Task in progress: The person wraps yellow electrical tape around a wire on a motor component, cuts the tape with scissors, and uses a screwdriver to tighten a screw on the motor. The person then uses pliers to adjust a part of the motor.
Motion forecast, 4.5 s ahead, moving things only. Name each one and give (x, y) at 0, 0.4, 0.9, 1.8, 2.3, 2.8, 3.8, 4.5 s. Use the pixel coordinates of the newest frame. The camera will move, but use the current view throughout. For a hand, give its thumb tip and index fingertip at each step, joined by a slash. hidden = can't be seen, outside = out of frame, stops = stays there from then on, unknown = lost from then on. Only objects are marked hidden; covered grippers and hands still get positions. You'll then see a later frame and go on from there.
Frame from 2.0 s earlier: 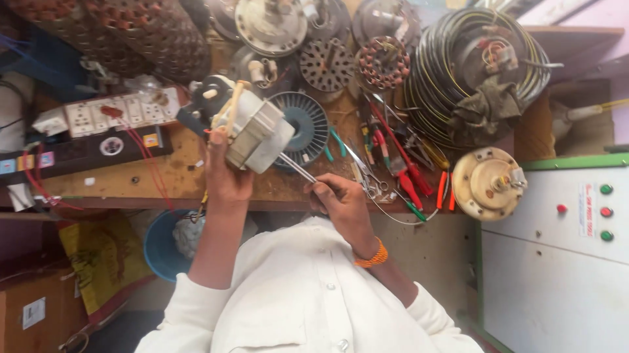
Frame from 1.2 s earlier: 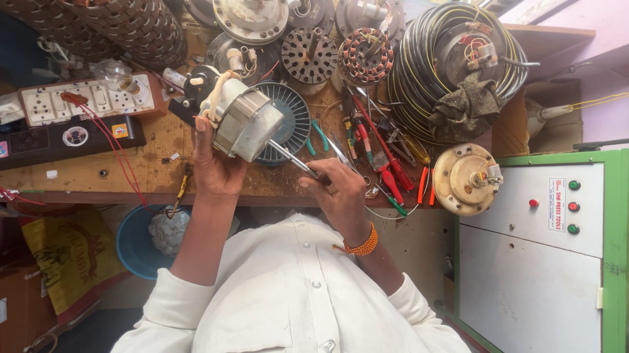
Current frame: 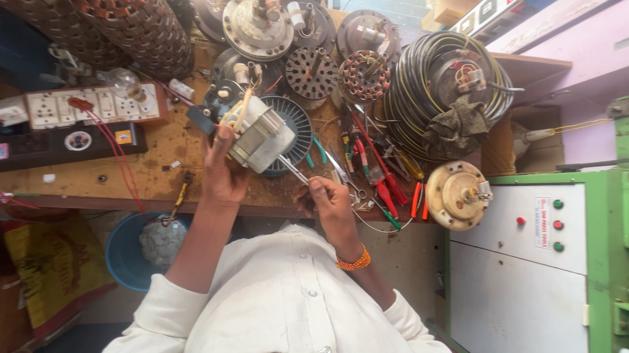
silver electric fan motor with shaft: (254, 132) (255, 144) (309, 166) (291, 129) (283, 124) (292, 126) (294, 122) (286, 119)
left hand: (227, 132)/(226, 108) (213, 130)/(244, 115) (306, 124)/(306, 105) (253, 155)/(244, 132) (248, 161)/(241, 147) (241, 152)/(252, 174) (249, 156)/(246, 160) (234, 157)/(238, 161)
right hand: (315, 181)/(300, 194) (315, 192)/(319, 147) (335, 213)/(349, 98) (299, 114)/(317, 91) (289, 133)/(314, 84) (365, 128)/(351, 129) (398, 140)/(386, 142) (410, 159)/(400, 161)

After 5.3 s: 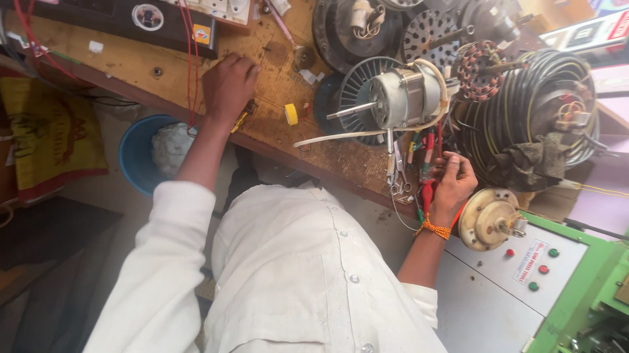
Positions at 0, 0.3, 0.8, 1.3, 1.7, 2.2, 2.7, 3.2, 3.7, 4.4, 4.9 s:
teal-handled needle-nose pliers: (402, 135) (402, 135) (402, 135) (402, 135) (402, 135) (402, 135) (402, 135) (402, 135) (402, 135) (418, 152) (412, 167)
left hand: (251, 69)/(248, 68) (260, 44)/(261, 36) (313, 121)/(307, 87) (345, 133)/(348, 98) (347, 117)/(350, 105) (352, 118)/(360, 105) (356, 121)/(363, 104) (370, 100)/(369, 101) (346, 109)/(352, 104) (354, 119)/(356, 112) (361, 120)/(362, 114)
right hand: (455, 156)/(446, 155) (470, 184)/(458, 181) (349, 162)/(350, 146) (362, 145)/(366, 138) (358, 121)/(366, 117) (363, 118)/(369, 117) (376, 130)/(389, 126) (435, 195)/(433, 194) (423, 140)/(435, 135) (397, 163)/(408, 140) (407, 189)/(425, 148)

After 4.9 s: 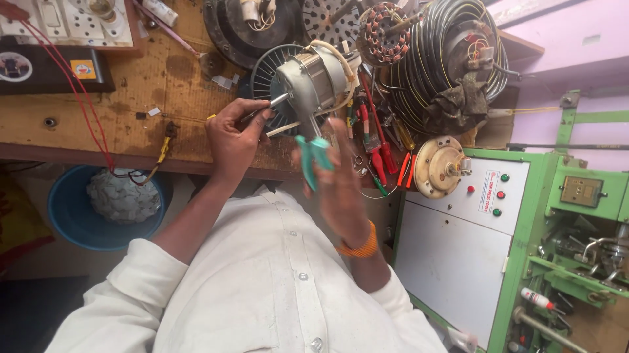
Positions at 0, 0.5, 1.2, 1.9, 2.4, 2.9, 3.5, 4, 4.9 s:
teal-handled needle-nose pliers: (314, 151) (241, 110) (241, 121) (239, 133) (235, 128) (219, 134) (290, 125) (358, 131) (370, 139)
left hand: (270, 111)/(270, 105) (268, 109)/(271, 100) (269, 108)/(271, 100) (266, 95)/(268, 88) (263, 104)/(263, 98) (261, 105)/(260, 99) (263, 108)/(261, 98) (254, 110)/(254, 115) (246, 115)/(238, 123)
right hand: (329, 170)/(336, 124) (283, 144)/(287, 115) (285, 142)/(287, 116) (292, 135)/(300, 104) (282, 142)/(288, 115) (276, 140)/(281, 114) (336, 151)/(352, 122) (372, 152)/(385, 129) (379, 152)/(389, 129)

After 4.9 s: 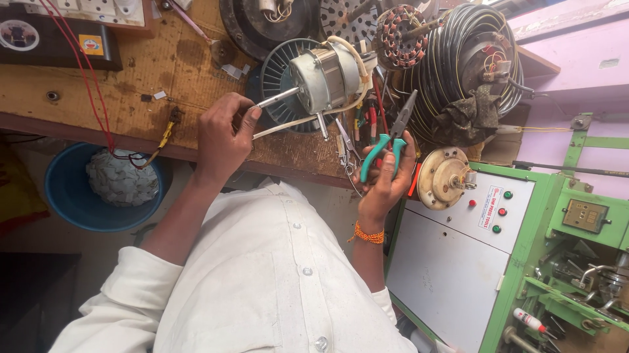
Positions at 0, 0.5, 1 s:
teal-handled needle-nose pliers: (392, 140) (386, 140) (368, 137)
left hand: (260, 106)/(250, 113) (248, 96)/(244, 118) (233, 85)/(245, 116)
right hand: (392, 154)/(405, 131) (385, 152)/(395, 134) (367, 145)/(374, 129)

